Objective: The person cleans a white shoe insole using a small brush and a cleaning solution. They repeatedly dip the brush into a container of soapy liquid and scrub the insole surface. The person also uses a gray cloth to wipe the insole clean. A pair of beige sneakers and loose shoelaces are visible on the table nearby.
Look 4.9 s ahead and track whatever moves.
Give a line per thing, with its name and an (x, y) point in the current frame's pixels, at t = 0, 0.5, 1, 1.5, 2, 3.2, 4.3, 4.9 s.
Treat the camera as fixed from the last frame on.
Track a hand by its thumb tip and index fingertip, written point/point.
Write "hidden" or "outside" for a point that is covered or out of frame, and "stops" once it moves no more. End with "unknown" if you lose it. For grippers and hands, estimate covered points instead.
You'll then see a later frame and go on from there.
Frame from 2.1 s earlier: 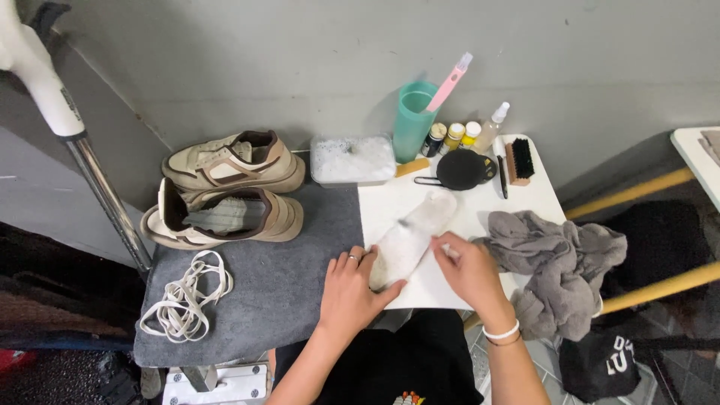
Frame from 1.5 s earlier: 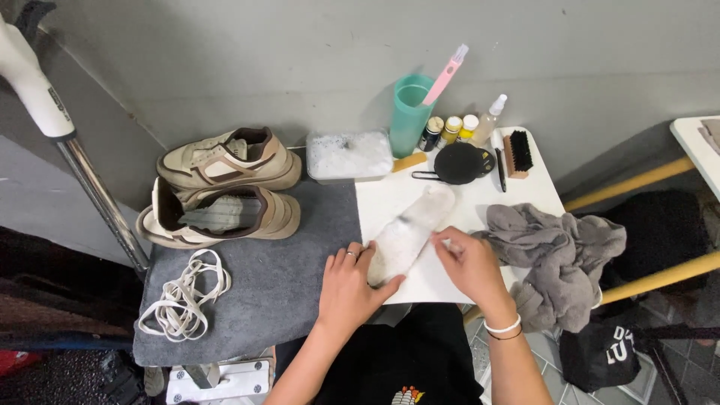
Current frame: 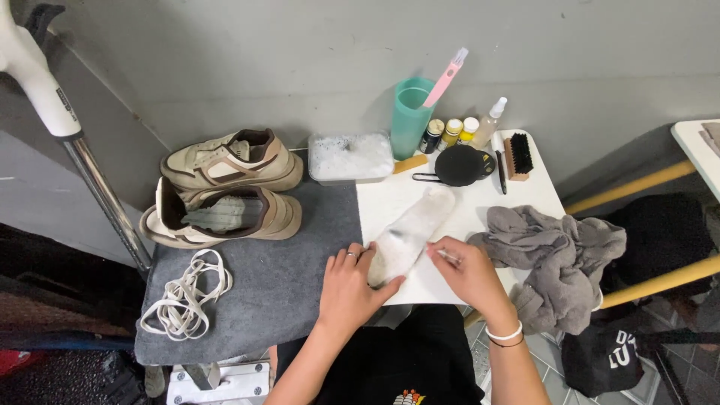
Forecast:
clear-handled toothbrush: (422, 246) (427, 240) (429, 242) (430, 242) (430, 242) (431, 242) (437, 249) (437, 249)
small black loop clip: (425, 177) (425, 177) (425, 177) (425, 177) (425, 177) (425, 177) hidden (483, 168)
right hand: (431, 254)/(423, 254) (436, 252)/(434, 249) (439, 253)/(441, 249) (439, 253)/(442, 259) (438, 255)/(440, 250) (443, 259)/(444, 248) (431, 176)/(421, 182) (478, 173)/(472, 167)

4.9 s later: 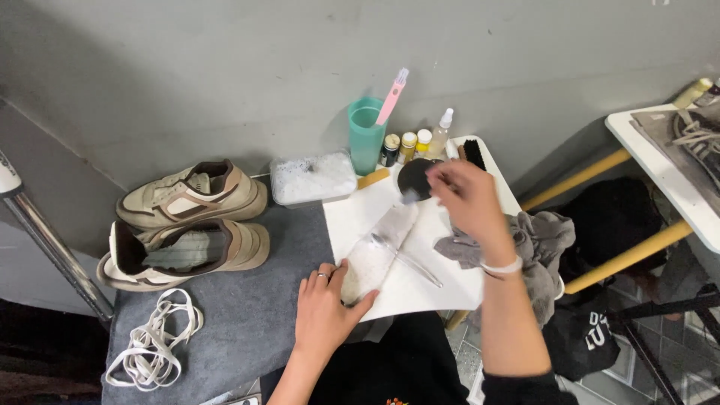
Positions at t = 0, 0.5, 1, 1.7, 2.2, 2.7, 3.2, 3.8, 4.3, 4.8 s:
clear-handled toothbrush: (407, 260) (407, 260) (407, 260) (407, 236) (399, 242) (405, 237) (402, 240) (403, 240) (401, 245) (410, 242)
right hand: (433, 182)/(427, 176) (715, 238)/(718, 230) (677, 232)/(685, 246) (423, 252)/(412, 241) (415, 255)/(402, 253) (414, 252)/(405, 248) (412, 254)/(402, 250) (414, 257)/(402, 250) (414, 259)/(401, 251) (420, 259)/(409, 251)

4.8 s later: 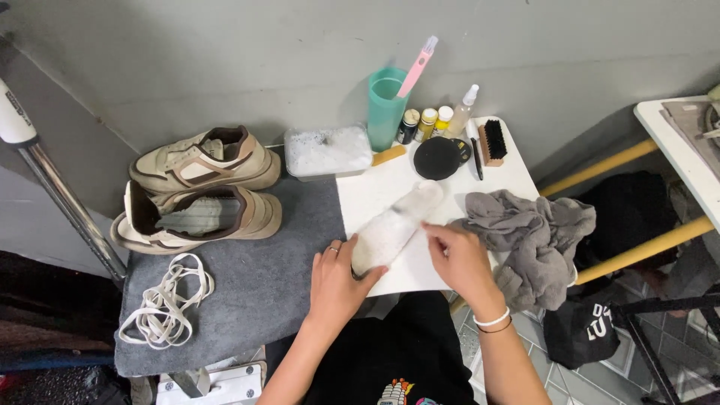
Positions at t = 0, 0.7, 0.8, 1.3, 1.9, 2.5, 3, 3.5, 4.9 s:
white shoe insole: (394, 230) (395, 227) (395, 227) (394, 228) (394, 228) (395, 228) (393, 227) (383, 233) (379, 235)
clear-handled toothbrush: (423, 224) (401, 241) (417, 227) (429, 223) (406, 250) (431, 239) (414, 266) (383, 174) (381, 177)
right hand: (432, 242)/(420, 234) (411, 255)/(400, 249) (425, 243)/(416, 236) (439, 241)/(428, 230) (419, 266)/(404, 253) (442, 257)/(432, 249) (425, 280)/(410, 266) (397, 189)/(386, 172) (404, 208)/(388, 186)

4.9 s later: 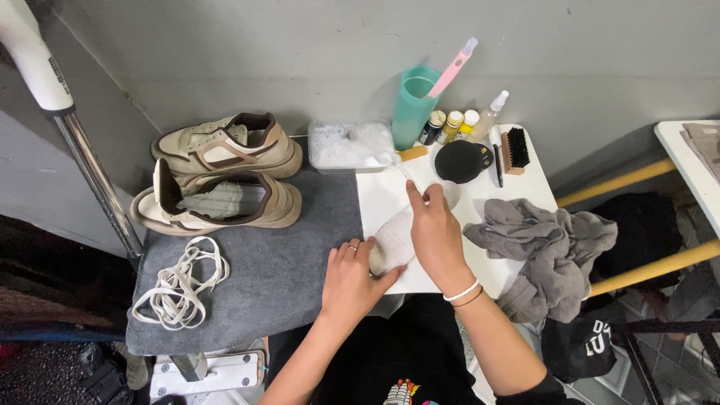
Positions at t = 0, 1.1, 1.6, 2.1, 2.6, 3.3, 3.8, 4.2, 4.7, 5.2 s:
white shoe insole: (398, 234) (419, 222) (424, 217) (424, 218) (418, 222) (425, 217) (404, 232) (412, 227) stops
clear-handled toothbrush: (406, 177) (362, 184) (378, 183) (369, 187) (358, 188) (360, 178) (397, 163) (458, 207) (433, 225) (450, 220)
left hand: (398, 270)/(372, 241) (394, 272)/(369, 255) (396, 272)/(371, 246) (394, 271)/(369, 252) (393, 271)/(370, 258) (398, 271)/(370, 250) (400, 268)/(371, 243) stops
right hand: (426, 210)/(411, 186) (367, 198)/(363, 185) (388, 212)/(382, 190) (377, 204)/(372, 190) (365, 201)/(360, 197) (371, 194)/(366, 184) (405, 175)/(397, 166) (468, 223)/(458, 210) (445, 243)/(432, 234) (460, 240)/(448, 231)

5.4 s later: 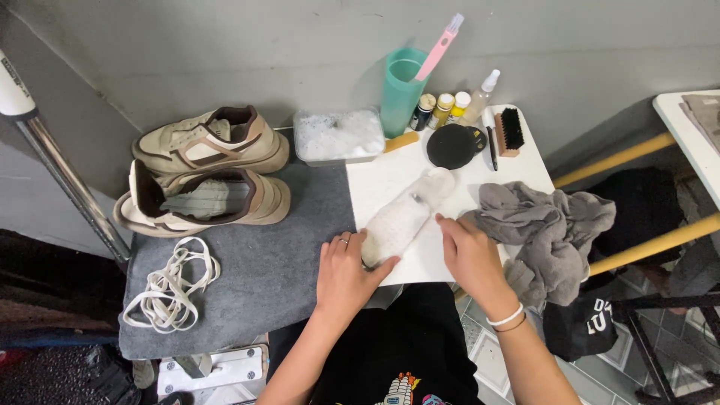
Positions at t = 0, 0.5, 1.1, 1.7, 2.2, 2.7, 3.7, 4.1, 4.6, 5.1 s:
clear-handled toothbrush: (438, 215) (422, 245) (446, 234) (441, 209) (412, 219) (427, 211) (435, 221) (388, 220) (318, 172) (314, 175)
right hand: (448, 233)/(437, 226) (431, 257)/(420, 252) (451, 252)/(442, 249) (450, 223)/(441, 215) (422, 236)/(411, 231) (440, 224)/(429, 219) (445, 236)/(434, 227) (412, 229)/(398, 218) (348, 193)/(338, 172) (335, 186)/(328, 176)

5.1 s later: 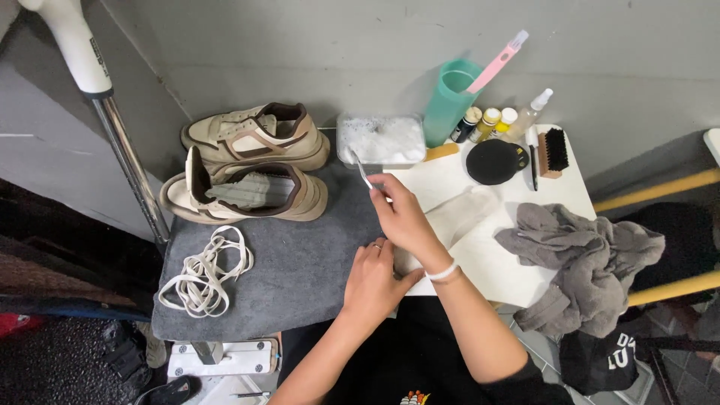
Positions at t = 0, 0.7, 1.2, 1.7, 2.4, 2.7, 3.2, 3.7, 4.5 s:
white shoe insole: (448, 225) (447, 225) (448, 227) (450, 229) (452, 237) (408, 235) (390, 219) (380, 224) (385, 224)
clear-handled toothbrush: (367, 180) (371, 194) (353, 180) (350, 192) (398, 180) stops
gray cloth: (583, 261) (583, 261) (583, 261) (583, 261) (583, 261) (586, 260) (591, 249) (563, 246) (564, 249)
left hand: (418, 274)/(396, 250) (419, 274)/(395, 252) (409, 274)/(394, 253) (405, 273)/(393, 259) (412, 257)/(407, 246) (342, 234)/(345, 236) (312, 236)/(317, 239) (304, 243)/(310, 246) (311, 240)/(316, 242)
right hand: (376, 192)/(369, 181) (382, 198)/(370, 196) (352, 192)/(348, 180) (338, 197)/(347, 186) (471, 276)/(460, 265) (576, 339)/(546, 300) (483, 222)/(489, 209) (438, 209)/(435, 202) (465, 212)/(462, 199)

